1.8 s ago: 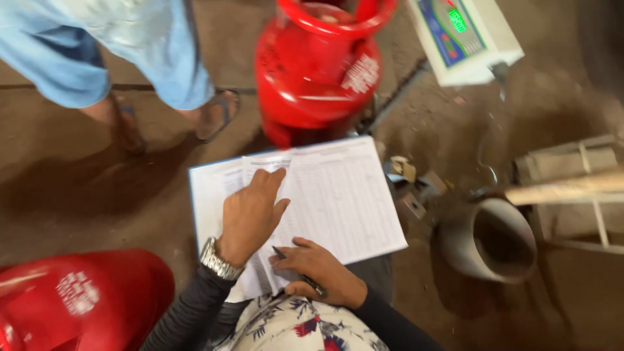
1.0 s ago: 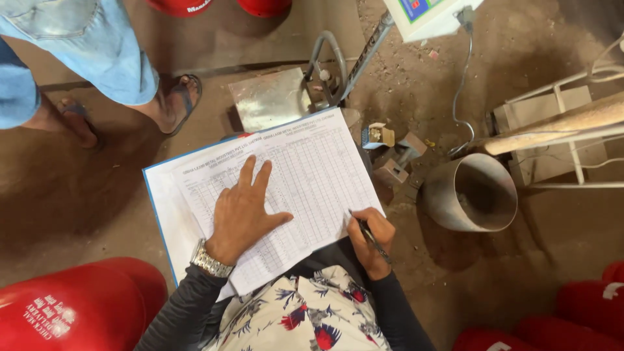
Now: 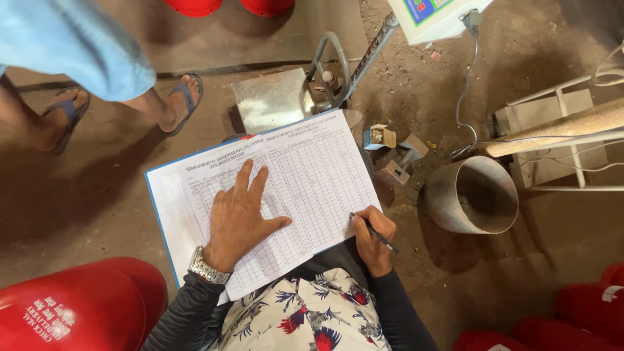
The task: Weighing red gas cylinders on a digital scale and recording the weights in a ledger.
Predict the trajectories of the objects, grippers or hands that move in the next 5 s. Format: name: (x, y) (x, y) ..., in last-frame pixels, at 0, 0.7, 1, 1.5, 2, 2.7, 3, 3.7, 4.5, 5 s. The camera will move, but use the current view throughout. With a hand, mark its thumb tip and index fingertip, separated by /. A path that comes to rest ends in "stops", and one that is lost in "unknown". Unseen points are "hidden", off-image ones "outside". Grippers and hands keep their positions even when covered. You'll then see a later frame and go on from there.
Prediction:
black and yellow pen: (375, 234) (383, 228) (328, 235) (271, 205) (249, 186) hidden hidden hidden hidden hidden
blue ledger with record sheets: (265, 202) (267, 208) (280, 205) stops
small white chalk piece: hidden hidden (279, 228) (315, 208) hidden hidden hidden hidden hidden hidden
red gas cylinder: (80, 307) (80, 307) (80, 307) (80, 307) (80, 307) (85, 11) (236, 23) (308, 61) (302, 52) (289, 43)
left hand: (288, 227)/(262, 170) (282, 220)/(261, 178) (284, 210)/(287, 188) (280, 188)/(295, 183) (265, 176)/(270, 182) (161, 123)/(147, 97) (181, 35)/outside (306, 47)/(287, 32) outside (270, 101)/(282, 111)
right hand: (358, 217)/(359, 220) (365, 214)/(363, 214) (307, 213)/(309, 201) (297, 201)/(295, 193) (271, 239)/(269, 232) (273, 228)/(266, 220) (273, 233)/(274, 229) (286, 236)/(285, 234) (257, 228)/(255, 217) unknown

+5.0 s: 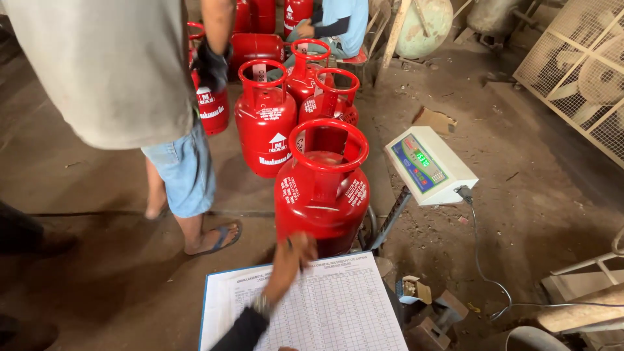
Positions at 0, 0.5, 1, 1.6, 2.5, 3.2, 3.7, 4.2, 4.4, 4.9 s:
black and yellow pen: hidden (292, 301) (303, 306) (315, 312) hidden outside (359, 349) outside stops
blue ledger with record sheets: (300, 310) (300, 310) (300, 310) (300, 310) (300, 310) (296, 331) (301, 326) stops
small white chalk piece: hidden hidden (356, 252) (340, 274) (312, 314) (301, 326) (230, 315) (225, 319) stops
left hand: (303, 236)/(312, 244) (307, 292)/(314, 299) (315, 303)/(315, 310) (325, 308)/(323, 307) (308, 301)/(338, 308) (322, 336)/(314, 313) (246, 320)/(243, 312) (243, 321)/(242, 317) stops

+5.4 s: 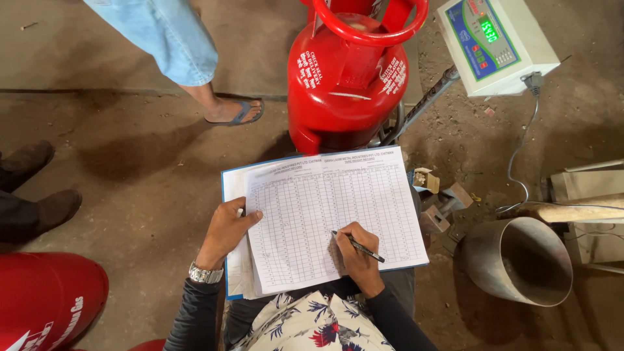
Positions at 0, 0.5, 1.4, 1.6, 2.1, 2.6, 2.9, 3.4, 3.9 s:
black and yellow pen: (359, 247) (363, 246) (303, 266) (322, 251) (332, 227) (309, 228) (292, 166) (301, 170) (304, 176)
blue ledger with record sheets: (324, 221) (325, 221) (317, 215) (318, 214) (320, 201) stops
small white chalk piece: (240, 212) (243, 211) hidden hidden hidden (338, 205) hidden hidden hidden
left hand: (259, 214)/(258, 209) (261, 213)/(257, 211) (308, 199)/(298, 171) (293, 195)/(279, 168) (315, 188)/(328, 190) (312, 185)/(325, 187) (304, 161)/(313, 168) (316, 166)/(321, 175) (320, 178)/(318, 188)
right hand: (341, 233)/(342, 239) (342, 234)/(342, 242) (283, 272)/(280, 258) (305, 256)/(296, 249) (325, 212)/(325, 186) (330, 204)/(328, 193) (299, 239)/(293, 227) (283, 247)/(279, 243) (288, 241)/(283, 242)

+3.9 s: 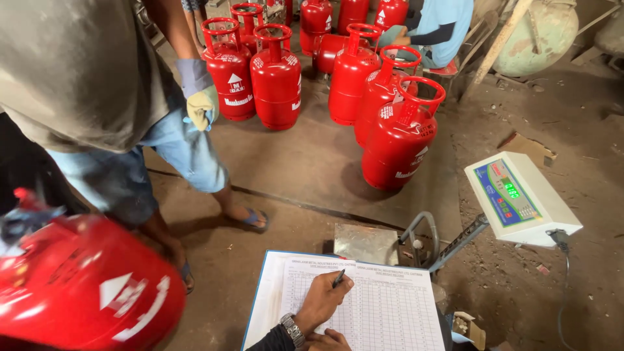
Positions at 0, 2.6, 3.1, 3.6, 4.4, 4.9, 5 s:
black and yellow pen: (338, 278) hidden (374, 308) (346, 302) (362, 306) (351, 310) (354, 314)
red gas cylinder: (93, 288) (391, 207) (384, 210) stops
left hand: (352, 282)/(349, 292) (410, 178)/(408, 173) (385, 305)/(392, 304) (360, 303)/(359, 311) (373, 308)/(367, 314) (348, 284)/(371, 285) (346, 287)/(372, 291)

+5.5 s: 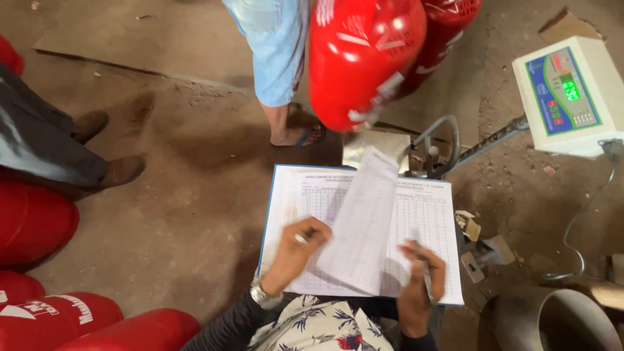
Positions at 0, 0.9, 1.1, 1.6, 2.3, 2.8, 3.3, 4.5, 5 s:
black and yellow pen: (424, 273) (374, 295) (372, 294) (373, 290) (382, 287) (362, 252) (371, 194) (394, 192) (389, 198)
blue ledger with record sheets: (359, 232) (358, 232) (358, 233) (358, 231) (354, 231) (425, 202) stops
small white chalk piece: (301, 238) hidden hidden hidden hidden hidden (427, 232) hidden hidden
left hand: (330, 237)/(331, 234) (342, 263)/(343, 218) (343, 263)/(343, 218) (342, 263)/(342, 218) (348, 261)/(345, 218) (374, 232)/(384, 230) (383, 201)/(394, 205) (409, 195)/(406, 203) (404, 202)/(399, 206)
right hand: (421, 261)/(423, 255) (356, 278)/(358, 276) (355, 276)/(355, 275) (357, 274)/(358, 276) (368, 271)/(366, 272) (371, 255)/(378, 232) (419, 234)/(417, 231) (409, 167)/(421, 162) (413, 153)/(421, 153)

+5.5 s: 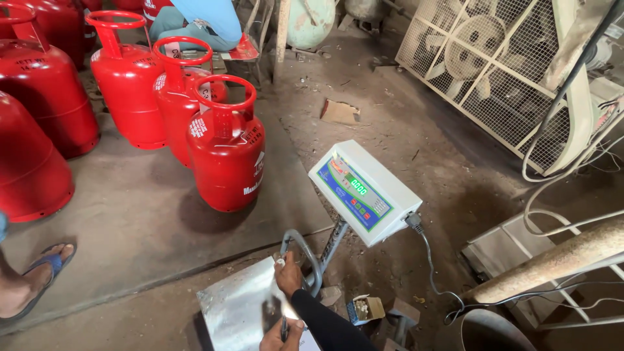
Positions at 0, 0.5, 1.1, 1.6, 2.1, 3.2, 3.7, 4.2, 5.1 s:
black and yellow pen: (284, 329) (285, 327) (285, 324) (288, 317) (290, 312) outside outside outside hidden
small white chalk piece: hidden hidden hidden (360, 344) hidden outside hidden hidden outside
red gas cylinder: hidden hidden hidden hidden hidden hidden outside outside (238, 281)
small brass valve: (280, 261) (281, 266) (287, 277) (287, 277) (287, 277) (287, 277) hidden hidden hidden
left hand: (299, 322)/(299, 326) (300, 322)/(300, 329) (301, 319)/(300, 324) (299, 310)/(304, 320) (300, 306)/(307, 318) outside outside outside (174, 313)/(169, 287)
right hand: (276, 263)/(284, 256) (278, 269)/(284, 261) (283, 287)/(290, 273) (339, 338)/(337, 326) outside outside (315, 333)/(311, 323) (292, 346)/(291, 334) outside

